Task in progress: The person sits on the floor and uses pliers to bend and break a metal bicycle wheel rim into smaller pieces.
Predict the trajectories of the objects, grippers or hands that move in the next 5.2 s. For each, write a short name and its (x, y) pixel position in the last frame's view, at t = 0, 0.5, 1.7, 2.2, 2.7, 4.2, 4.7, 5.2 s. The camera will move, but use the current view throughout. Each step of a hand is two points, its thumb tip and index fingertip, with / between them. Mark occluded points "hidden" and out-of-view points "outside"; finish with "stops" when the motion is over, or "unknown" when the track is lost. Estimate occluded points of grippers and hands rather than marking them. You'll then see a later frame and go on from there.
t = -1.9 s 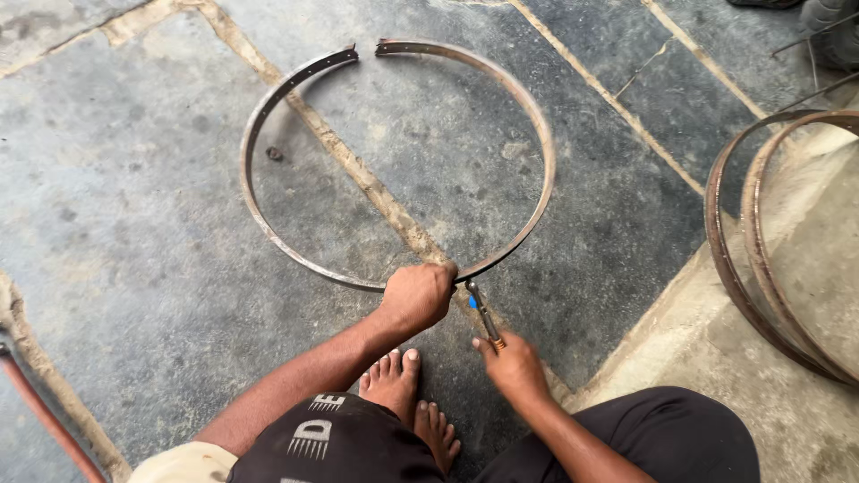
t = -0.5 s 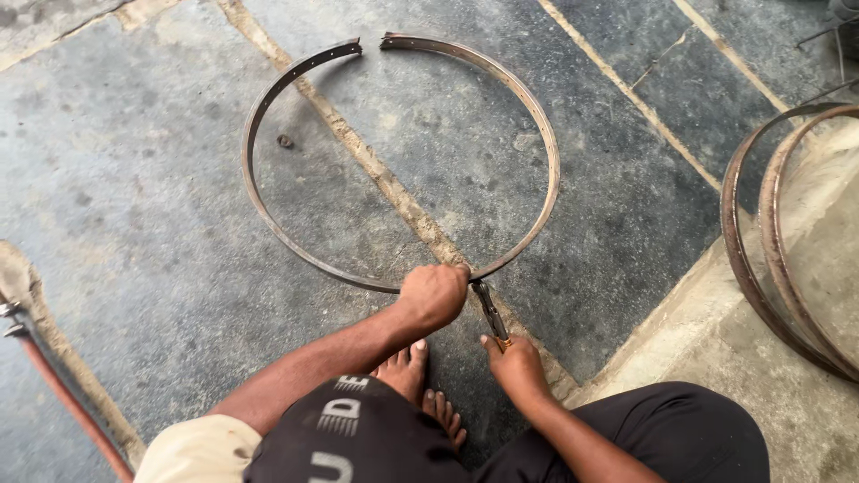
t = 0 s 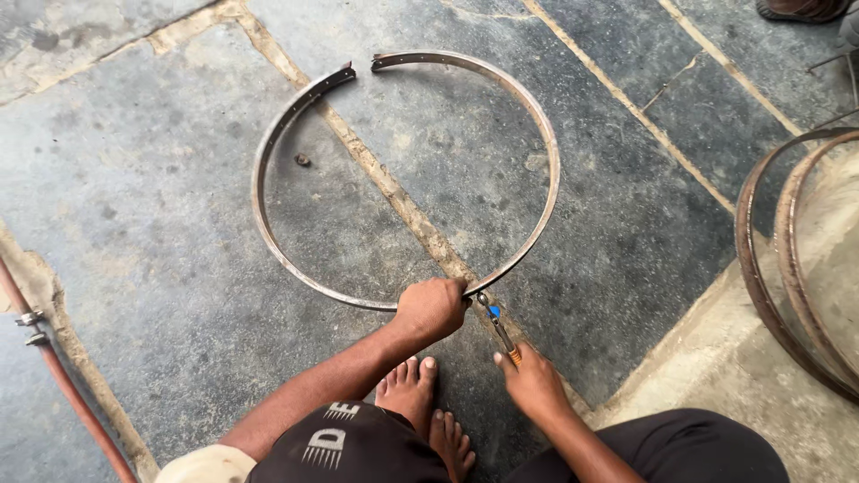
orange-handled cutting pliers: (506, 339) (502, 336) (491, 336) (481, 350) (478, 354) (472, 353) stops
left hand: (466, 299)/(457, 295) (471, 294)/(446, 287) (460, 298)/(439, 298) (440, 312)/(432, 316) (433, 321)/(428, 319) (425, 321)/(420, 319) stops
right hand: (498, 355)/(514, 353) (518, 374)/(514, 348) (501, 377)/(503, 337) (494, 385)/(490, 360) (470, 380)/(487, 379) (479, 389)/(481, 365) (483, 386)/(477, 364) (468, 378)/(477, 372)

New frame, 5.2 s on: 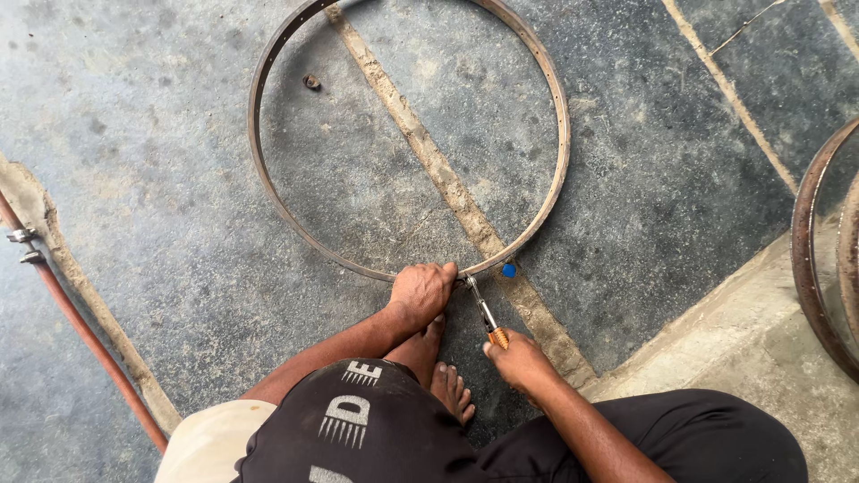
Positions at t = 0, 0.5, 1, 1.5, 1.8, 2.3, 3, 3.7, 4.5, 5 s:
rusty metal bicycle rim: (258, 164) (256, 166) (239, 169) (226, 177) (245, 175) (228, 187) (250, 173) (257, 178) outside (683, 429)
orange-handled cutting pliers: (491, 323) (492, 324) (494, 321) (498, 319) (493, 318) (494, 317) (562, 310) (583, 291) stops
left hand: (446, 281)/(439, 279) (446, 283)/(441, 280) (449, 284)/(443, 284) (449, 281)/(445, 284) (447, 274)/(442, 279) (445, 281)/(443, 282) (443, 273)/(440, 273) (434, 316)/(441, 299) (655, 422)/(579, 322) outside
right hand: (486, 345)/(495, 338) (475, 343)/(488, 356) (487, 339)/(498, 355) (491, 334)/(506, 349) (481, 336)/(498, 355) (495, 332)/(506, 340) (560, 328)/(579, 331) (655, 58)/(664, 78) outside outside

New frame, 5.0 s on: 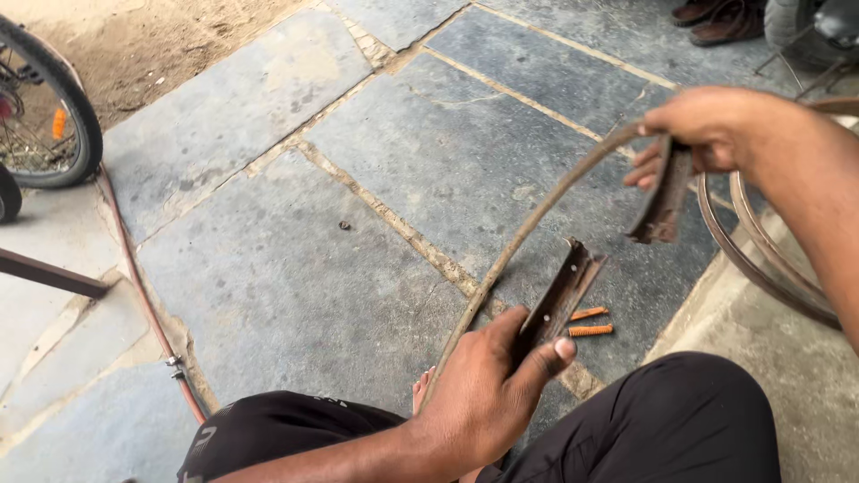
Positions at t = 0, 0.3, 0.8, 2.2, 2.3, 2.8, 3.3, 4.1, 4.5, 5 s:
rusty metal bicycle rim: (483, 290) (519, 234) (519, 229) (499, 242) (491, 257) (499, 246) (418, 254) (366, 229) (438, 289) (308, 249)
left hand: (574, 352)/(537, 376) (531, 297)/(525, 316) (519, 247)/(514, 280) (547, 280)/(524, 272) (547, 306)/(528, 292) (523, 314)/(509, 300) (288, 153)/(298, 165) (260, 207)/(263, 210) (487, 164)/(457, 147) (286, 195)/(281, 208)
right hand: (642, 122)/(639, 136) (572, 122)/(571, 123) (550, 135)/(558, 123) (642, 137)/(638, 140) (688, 130)/(685, 140) (672, 123)/(675, 127) (616, 278)/(590, 217) (669, 234)/(684, 217) (562, 192)/(579, 203) (687, 222)/(684, 240)

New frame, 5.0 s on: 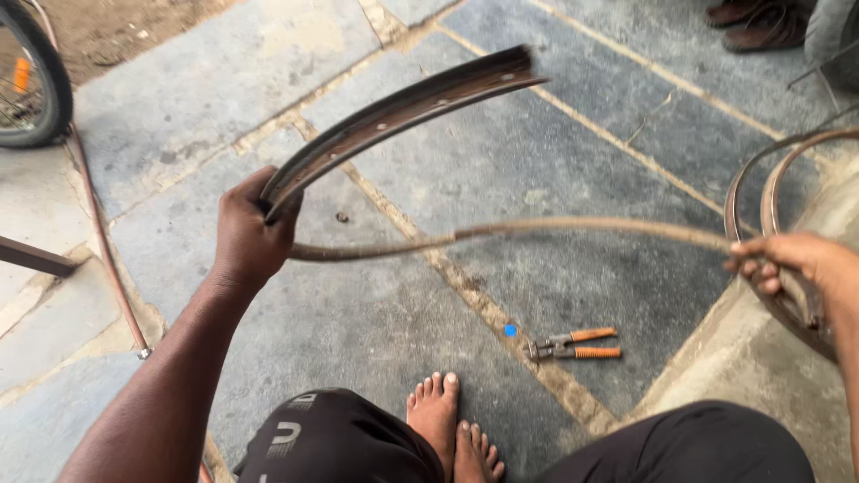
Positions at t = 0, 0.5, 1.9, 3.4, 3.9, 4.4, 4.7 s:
rusty metal bicycle rim: (315, 254) (309, 261) (296, 294) (323, 325) (367, 373) (413, 345) (428, 320)
curved rusty rim half: hidden hidden hidden (560, 150) (602, 158) (610, 188) (583, 177)
left hand: (298, 197)/(290, 212) (285, 207)/(281, 221) (257, 238)/(265, 261) (286, 284)/(289, 293) (307, 349)/(315, 355) (367, 326)/(368, 330) (406, 324)/(403, 317)
right hand: (730, 250)/(723, 269) (695, 238)/(693, 252) (697, 237)/(700, 261) (615, 240)/(628, 245) (651, 239)/(661, 247) (640, 241)/(648, 224) (584, 355)/(569, 321)

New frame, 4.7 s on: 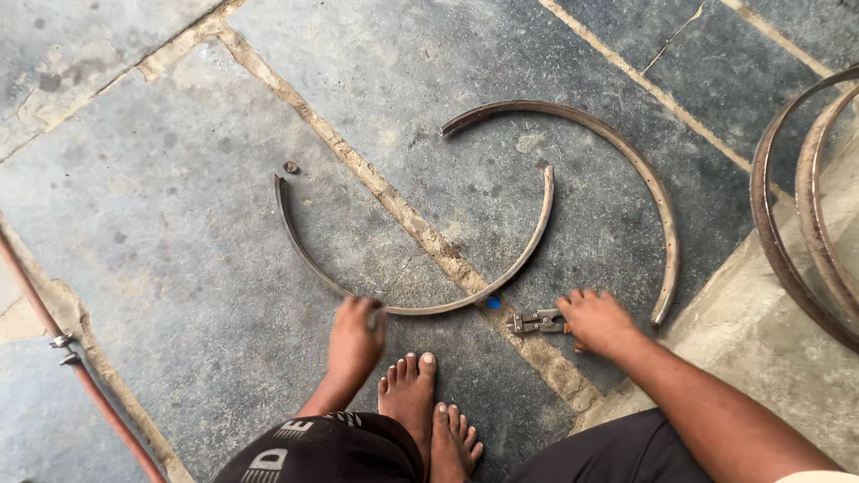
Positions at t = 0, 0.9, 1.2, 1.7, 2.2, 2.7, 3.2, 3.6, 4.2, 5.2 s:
rusty metal bicycle rim: (405, 311) (360, 318) (359, 284) (391, 271) (396, 274) (400, 272) (378, 281) (376, 291) (356, 310) (341, 347)
orange-handled cutting pliers: (557, 322) (523, 326) (517, 339) (502, 331) (489, 333) (491, 335) (474, 334) (471, 335) (464, 339) hidden
left hand: (379, 318)/(375, 308) (401, 324)/(402, 315) (415, 286)/(400, 287) (403, 281)/(387, 274) (408, 281)/(394, 284) (417, 280)/(406, 278) (420, 279)/(410, 279) (422, 286)/(409, 285) (425, 296)/(410, 298) (418, 323)/(400, 328)
right hand: (580, 346)/(566, 306) (506, 360)/(510, 354) (500, 358)/(505, 352) (494, 357)/(498, 342) (485, 355)/(490, 341) (507, 371)/(494, 322) (488, 372)/(477, 329) (481, 375)/(478, 326) (476, 377)/(472, 330) (391, 294)/(411, 283)

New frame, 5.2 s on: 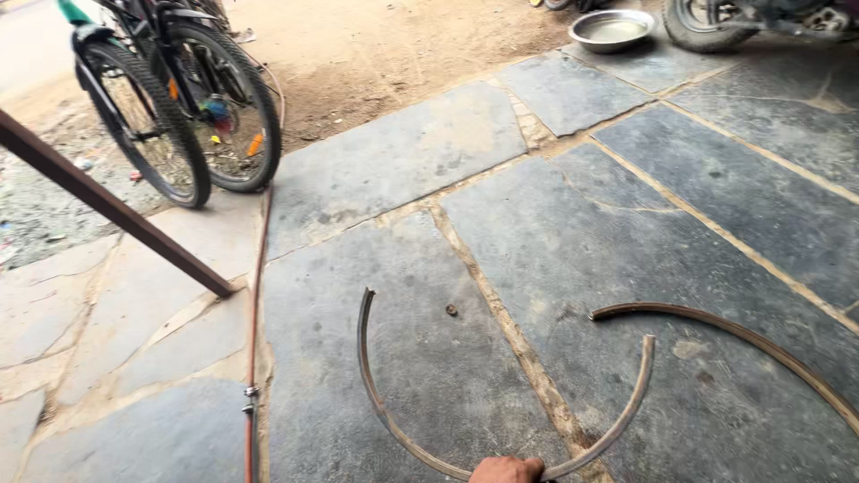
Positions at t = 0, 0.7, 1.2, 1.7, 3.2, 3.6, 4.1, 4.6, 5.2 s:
rusty metal bicycle rim: (463, 475) (453, 451) (452, 455) (445, 434) (440, 452) (429, 437) (418, 439) (408, 438) (385, 437)
left hand: (550, 481)/(528, 479) (538, 458)/(528, 453) (532, 456)/(527, 453) (528, 450)/(527, 447) (518, 440)/(507, 443) (512, 437)/(507, 438) (513, 444)/(506, 440) (511, 448)/(507, 442) (456, 453)/(440, 457)
right hand: (525, 437)/(546, 431) outside outside outside outside outside outside outside outside

